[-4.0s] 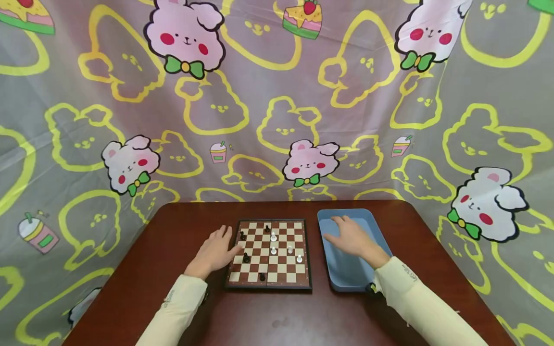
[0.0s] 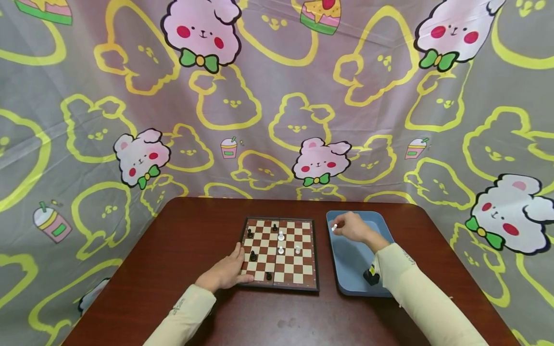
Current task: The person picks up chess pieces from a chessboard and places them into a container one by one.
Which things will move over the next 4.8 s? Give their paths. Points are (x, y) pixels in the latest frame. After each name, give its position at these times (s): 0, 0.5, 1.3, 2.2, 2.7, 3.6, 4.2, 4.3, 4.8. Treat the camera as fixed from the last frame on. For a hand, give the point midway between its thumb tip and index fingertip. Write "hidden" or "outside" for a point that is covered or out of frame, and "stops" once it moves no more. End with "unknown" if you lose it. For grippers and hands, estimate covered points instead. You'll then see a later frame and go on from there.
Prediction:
right hand: (332, 230) (334, 228) (337, 229) (335, 223) (315, 232) (297, 248) (294, 252) stops

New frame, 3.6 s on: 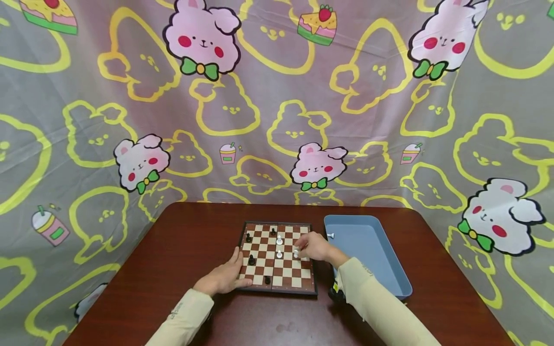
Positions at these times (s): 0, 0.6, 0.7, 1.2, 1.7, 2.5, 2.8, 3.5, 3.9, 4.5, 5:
white chess piece: (296, 253) (295, 253) (295, 254) (295, 254) (295, 254) (296, 253) (297, 248) (304, 243) (308, 241) (322, 233) (335, 233)
right hand: (295, 251) (293, 255) (293, 255) (293, 257) (293, 259) (293, 258) (294, 254) (301, 247) (305, 244) (319, 237) (332, 237)

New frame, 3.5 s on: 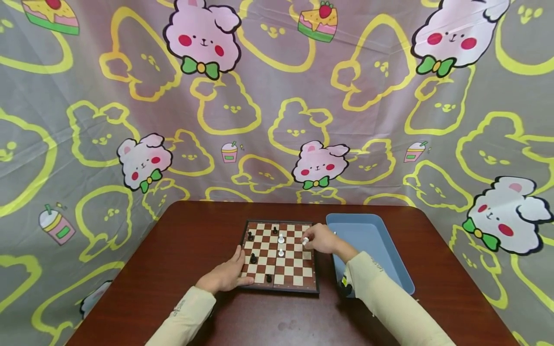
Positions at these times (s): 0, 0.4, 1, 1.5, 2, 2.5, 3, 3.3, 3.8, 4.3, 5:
white chess piece: (306, 241) (310, 239) (324, 231) (336, 231) (343, 230) (345, 232) (346, 232) (342, 241) stops
right hand: (302, 245) (307, 242) (321, 235) (333, 235) (341, 233) (343, 237) (344, 237) (344, 235) (338, 233) (327, 234) (302, 246)

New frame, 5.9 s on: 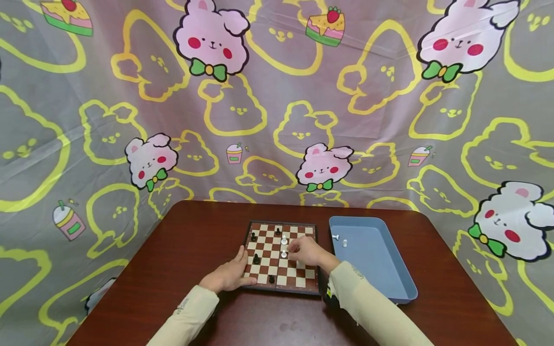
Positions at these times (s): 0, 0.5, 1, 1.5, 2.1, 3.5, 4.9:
white chess piece: (284, 254) (283, 253) (284, 254) (285, 256) (289, 254) (332, 234) (363, 237)
right hand: (287, 255) (282, 256) (281, 259) (283, 260) (287, 257) (328, 236) (361, 242)

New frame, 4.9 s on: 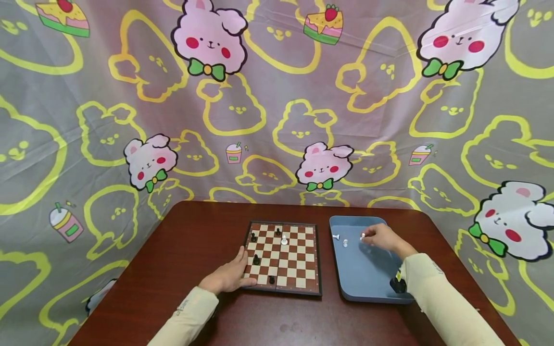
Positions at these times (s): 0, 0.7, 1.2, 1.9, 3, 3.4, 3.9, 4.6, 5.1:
right hand: (362, 241) (356, 239) (341, 237) (317, 238) (289, 242) (283, 241) (282, 245) (284, 244) (290, 242)

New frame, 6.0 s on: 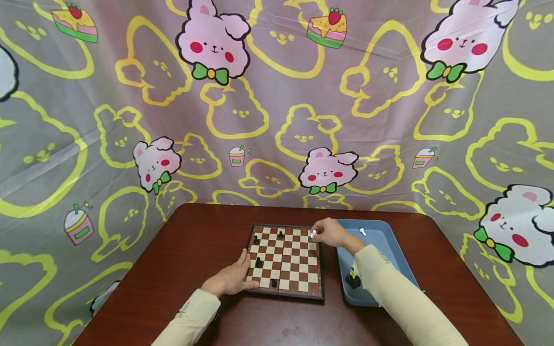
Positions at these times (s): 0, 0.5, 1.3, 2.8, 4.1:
tall white chess piece: (313, 234) (329, 231) (352, 234) hidden (354, 244)
right hand: (311, 237) (327, 233) (350, 238) (345, 243) (312, 254)

